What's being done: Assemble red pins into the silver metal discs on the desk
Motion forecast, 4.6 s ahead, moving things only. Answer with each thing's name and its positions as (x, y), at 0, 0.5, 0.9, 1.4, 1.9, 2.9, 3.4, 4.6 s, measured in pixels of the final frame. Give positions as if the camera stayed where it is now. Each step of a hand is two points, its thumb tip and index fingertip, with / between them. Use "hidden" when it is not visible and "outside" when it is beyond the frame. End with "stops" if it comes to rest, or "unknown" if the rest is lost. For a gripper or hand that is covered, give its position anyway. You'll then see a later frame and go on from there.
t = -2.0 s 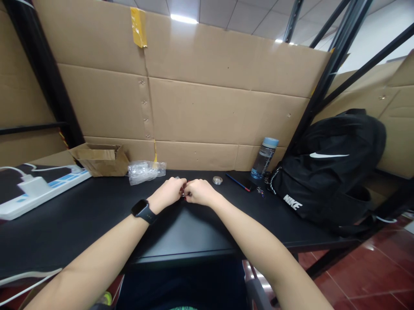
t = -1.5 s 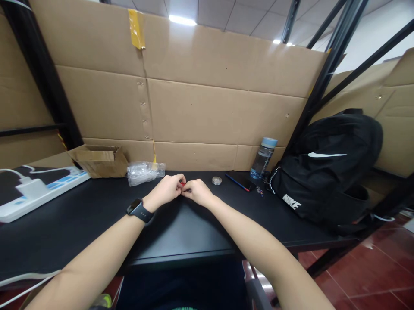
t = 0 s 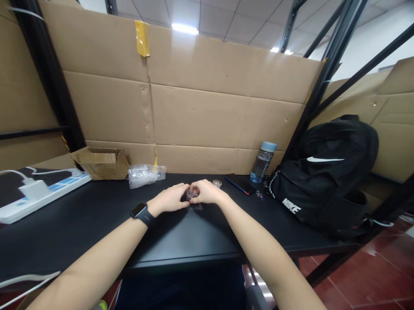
small clear plastic parts bag: (192, 194) (191, 194) (192, 196) (194, 189) (189, 182) (190, 176) (191, 182) (190, 184)
left hand: (188, 203)/(190, 194) (188, 203)/(190, 192) (189, 200)/(190, 194) (193, 191)/(192, 190) (188, 178)/(187, 183) (188, 177)/(188, 177) (191, 184)/(190, 186) (188, 181)/(186, 183)
right hand: (193, 202)/(193, 195) (194, 200)/(192, 192) (191, 194)/(193, 194) (192, 184)/(193, 186) (191, 183)/(193, 181) (195, 178)/(197, 177) (197, 180)/(198, 181) (197, 181)/(198, 182)

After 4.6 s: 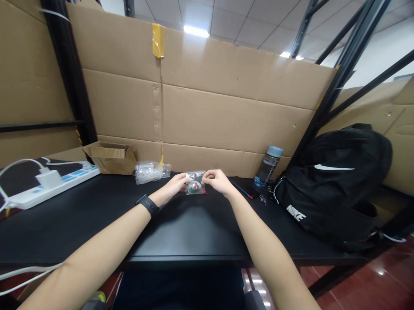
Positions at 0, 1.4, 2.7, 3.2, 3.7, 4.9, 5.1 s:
left hand: (193, 180)/(190, 182) (195, 198)/(195, 195) (192, 191)/(194, 186) (192, 188)/(193, 184) (191, 189)/(193, 188) (194, 182)/(191, 182) (194, 180)/(190, 180)
right hand: (202, 181)/(203, 182) (197, 193)/(197, 177) (199, 185)/(196, 184) (199, 186)/(197, 181) (198, 189)/(198, 188) (198, 182)/(199, 173) (198, 182)/(199, 171)

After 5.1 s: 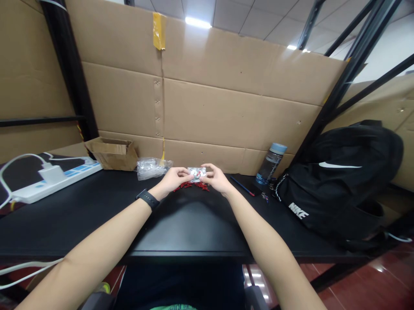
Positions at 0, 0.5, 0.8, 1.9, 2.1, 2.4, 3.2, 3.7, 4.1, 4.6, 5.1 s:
small clear plastic parts bag: (197, 175) (224, 173) (221, 176) (214, 173) stops
silver metal disc: hidden (221, 182) (221, 182) hidden hidden (221, 180) (220, 174) (219, 175) (214, 176) (207, 182) (206, 182)
bunch of red pins: (197, 185) (197, 185) (197, 185) (197, 185) (202, 189) (201, 189) (191, 190) (189, 186) stops
left hand: (195, 177)/(192, 177) (194, 188)/(195, 187) (194, 193)/(197, 189) (197, 191)/(200, 187) (196, 187)/(199, 189) (197, 185)/(201, 183) (204, 197)/(209, 192) (207, 202)/(205, 202) (202, 202)/(200, 202) (199, 200)/(198, 199) (198, 197)/(199, 199)
right hand: (200, 179)/(201, 168) (231, 173)/(227, 172) (224, 177)/(221, 175) (211, 179)/(213, 176) (214, 185)/(214, 177) (220, 185)/(217, 180) (216, 180)/(216, 170) (215, 181)/(215, 175) (209, 183)/(209, 175) (204, 190)/(200, 180) (205, 190)/(200, 181)

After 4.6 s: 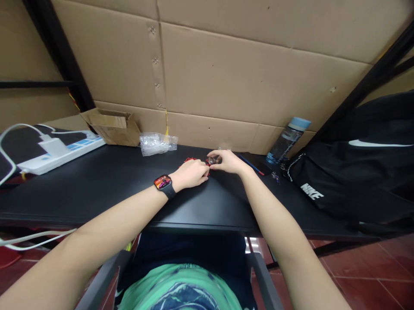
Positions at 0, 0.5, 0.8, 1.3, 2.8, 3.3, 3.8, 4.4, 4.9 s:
silver metal disc: (214, 159) (214, 160) (213, 161) (214, 162) (207, 154) (206, 149) (202, 151) stops
red pin: hidden (207, 175) (206, 175) (208, 167) (201, 158) hidden hidden hidden hidden
left hand: (206, 177)/(205, 177) (205, 174)/(207, 176) (204, 175)/(203, 177) (207, 171)/(207, 172) (201, 158)/(202, 158) (202, 153)/(201, 154) (202, 154)/(203, 155) (205, 154)/(205, 152) (205, 155)/(205, 152)
right hand: (212, 168)/(207, 158) (213, 168)/(207, 158) (212, 169)/(206, 160) (212, 171)/(206, 163) (212, 153)/(209, 155) (210, 147)/(209, 148) (208, 151)/(208, 147) stops

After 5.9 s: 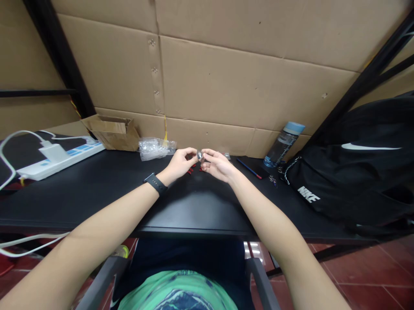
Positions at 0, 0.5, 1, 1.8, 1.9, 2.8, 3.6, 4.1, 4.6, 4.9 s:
silver metal disc: (199, 156) (199, 156) (198, 156) (200, 156) (201, 156) (197, 156) (203, 160) (203, 181) stops
red pin: hidden hidden hidden hidden hidden (196, 155) (203, 157) (203, 175) (205, 181) (205, 181)
left hand: (201, 157)/(201, 159) (199, 157)/(199, 158) (197, 157)/(198, 158) (201, 157)/(200, 159) (201, 157)/(201, 159) (197, 157)/(192, 153) (202, 160)/(203, 162) (191, 170)/(195, 168) (188, 175)/(195, 176) (191, 175)/(192, 172)
right hand: (204, 155)/(203, 153) (203, 155)/(203, 153) (202, 156)/(204, 155) (202, 156)/(203, 156) (203, 156)/(203, 156) (199, 157)/(200, 156) (204, 157)/(203, 159) (204, 173)/(204, 174) (222, 170)/(217, 162) (226, 167)/(221, 161)

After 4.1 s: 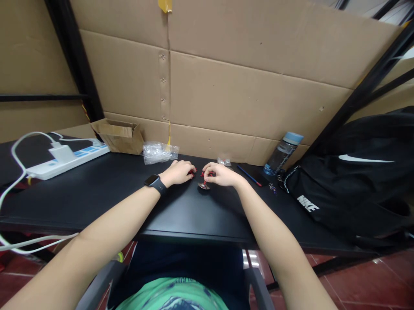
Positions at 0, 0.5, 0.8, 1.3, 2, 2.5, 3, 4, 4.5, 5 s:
silver metal disc: hidden hidden (226, 169) (229, 167) (229, 167) (228, 165) (211, 161) (206, 163) (204, 161) (203, 166)
red pin: hidden hidden hidden hidden (186, 177) (194, 164) (196, 164) (198, 162) (199, 162) (201, 165)
left hand: (192, 175)/(196, 173) (190, 180)/(196, 181) (192, 180)/(194, 177) (189, 178)/(188, 179) (180, 176)/(187, 179) (193, 165)/(193, 167) (198, 166)/(197, 165) (197, 164)/(199, 164) (200, 165)/(200, 165) (201, 166)/(201, 167)
right hand: (206, 179)/(205, 180) (223, 176)/(217, 168) (227, 173)/(222, 167) (226, 172)/(226, 167) (226, 172)/(227, 168) (226, 171)/(226, 166) (207, 167)/(207, 159) (199, 168)/(201, 159) (200, 165)/(205, 161) (204, 160)/(204, 167)

